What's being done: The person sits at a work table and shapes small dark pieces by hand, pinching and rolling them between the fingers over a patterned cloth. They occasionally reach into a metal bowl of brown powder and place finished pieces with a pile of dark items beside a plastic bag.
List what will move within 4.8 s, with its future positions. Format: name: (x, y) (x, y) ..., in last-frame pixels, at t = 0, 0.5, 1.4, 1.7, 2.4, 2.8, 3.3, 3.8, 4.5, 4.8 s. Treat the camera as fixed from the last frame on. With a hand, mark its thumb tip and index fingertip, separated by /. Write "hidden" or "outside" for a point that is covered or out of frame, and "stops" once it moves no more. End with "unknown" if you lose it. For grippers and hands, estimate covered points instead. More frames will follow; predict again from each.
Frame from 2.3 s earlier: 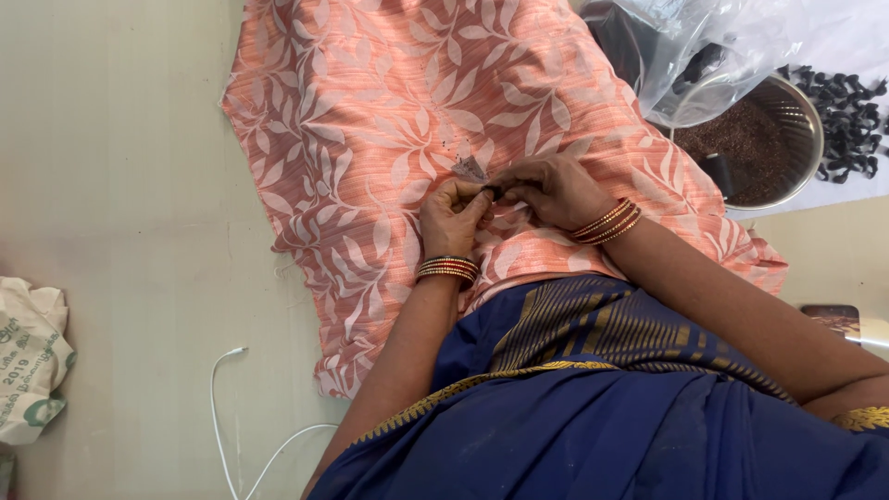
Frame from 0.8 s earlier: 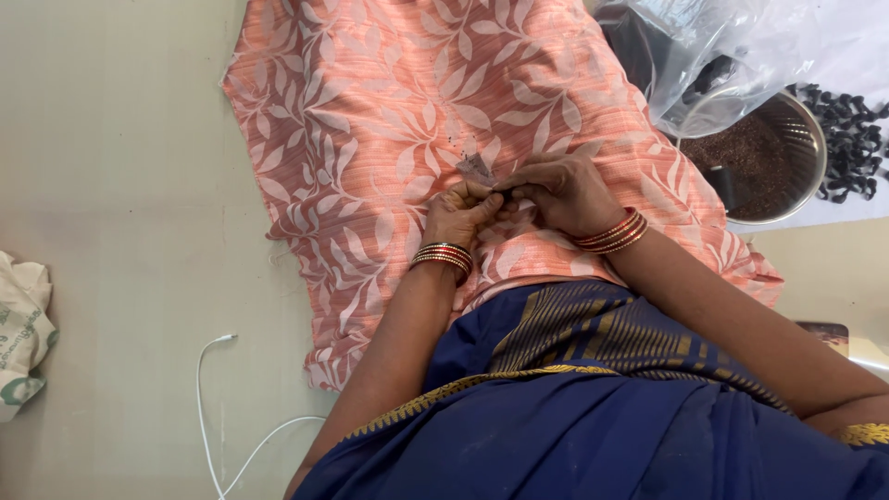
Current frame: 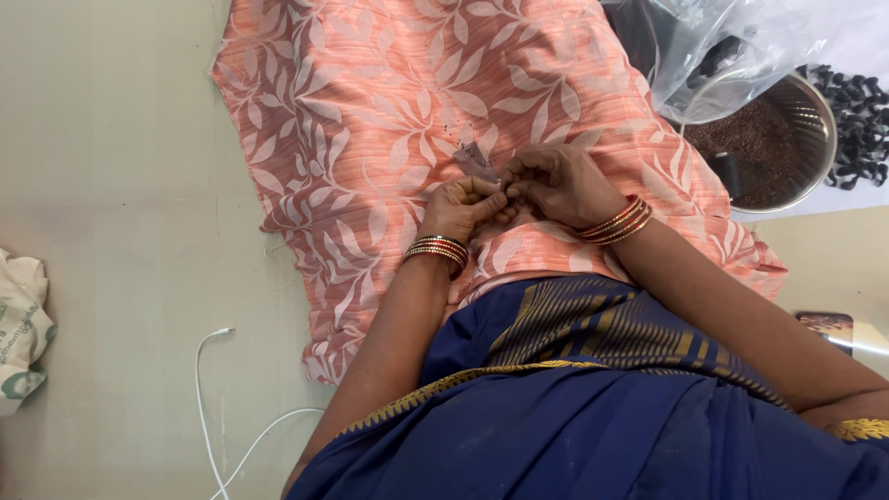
left hand: (503, 194)/(501, 192) (502, 191)/(499, 183) (502, 195)/(494, 186) (498, 192)/(492, 185) (500, 201)/(495, 193) (510, 207)/(504, 198) (495, 188)/(495, 176) (492, 178)/(487, 184) stops
right hand: (512, 195)/(506, 187) (517, 184)/(502, 171) (508, 188)/(503, 178) (506, 193)/(501, 172) (508, 200)/(487, 171) (524, 196)/(494, 174) (519, 182)/(513, 121) (501, 201)/(493, 182) (496, 205)/(503, 185) (496, 194)/(502, 203)

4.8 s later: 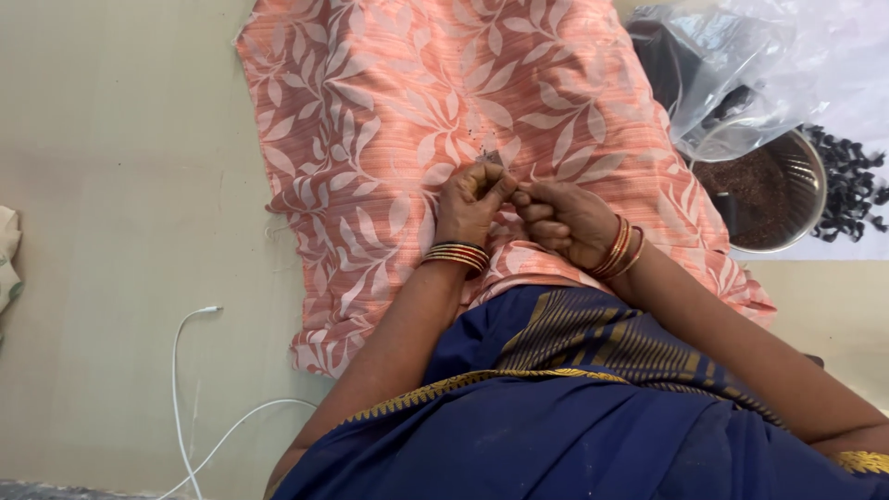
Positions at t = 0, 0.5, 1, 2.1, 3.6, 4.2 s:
left hand: (513, 176)/(511, 182) (503, 171)/(504, 183) (507, 168)/(506, 181) (509, 170)/(504, 187) (502, 174)/(495, 189) (507, 171)/(495, 189)
right hand: (513, 195)/(516, 205) (512, 200)/(516, 189) (525, 182)/(522, 201) (516, 200)/(517, 195) (507, 198)/(510, 196) (509, 189)/(508, 212)

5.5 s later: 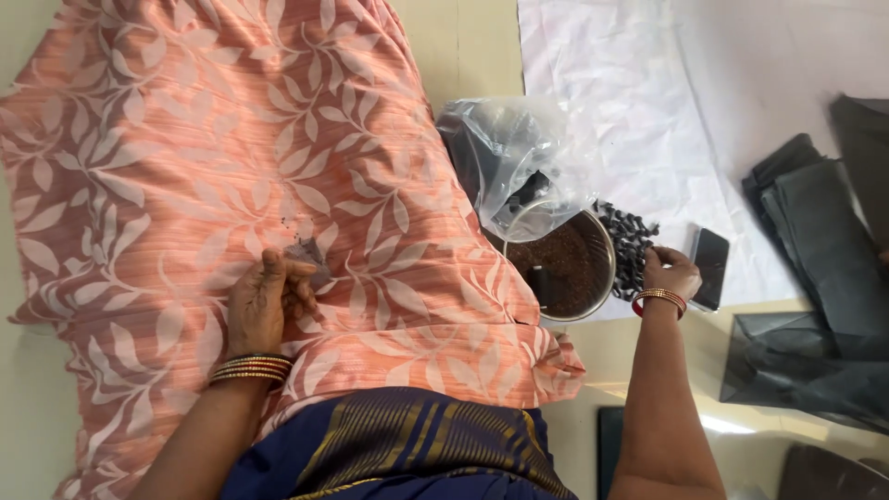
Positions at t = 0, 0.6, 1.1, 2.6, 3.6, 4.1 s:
black mesh fabric square: hidden hidden hidden (539, 172) (372, 277) (354, 258)
left hand: (267, 251)/(308, 273) (238, 245)/(297, 261) (221, 249)/(261, 228) (219, 240)/(246, 218) (353, 279)/(354, 257) (336, 258)/(336, 250)
right hand: (649, 249)/(659, 250) (523, 179)/(522, 165) (518, 157)/(529, 139) (549, 167)/(553, 164) (380, 254)/(378, 248) (372, 283)/(365, 248)

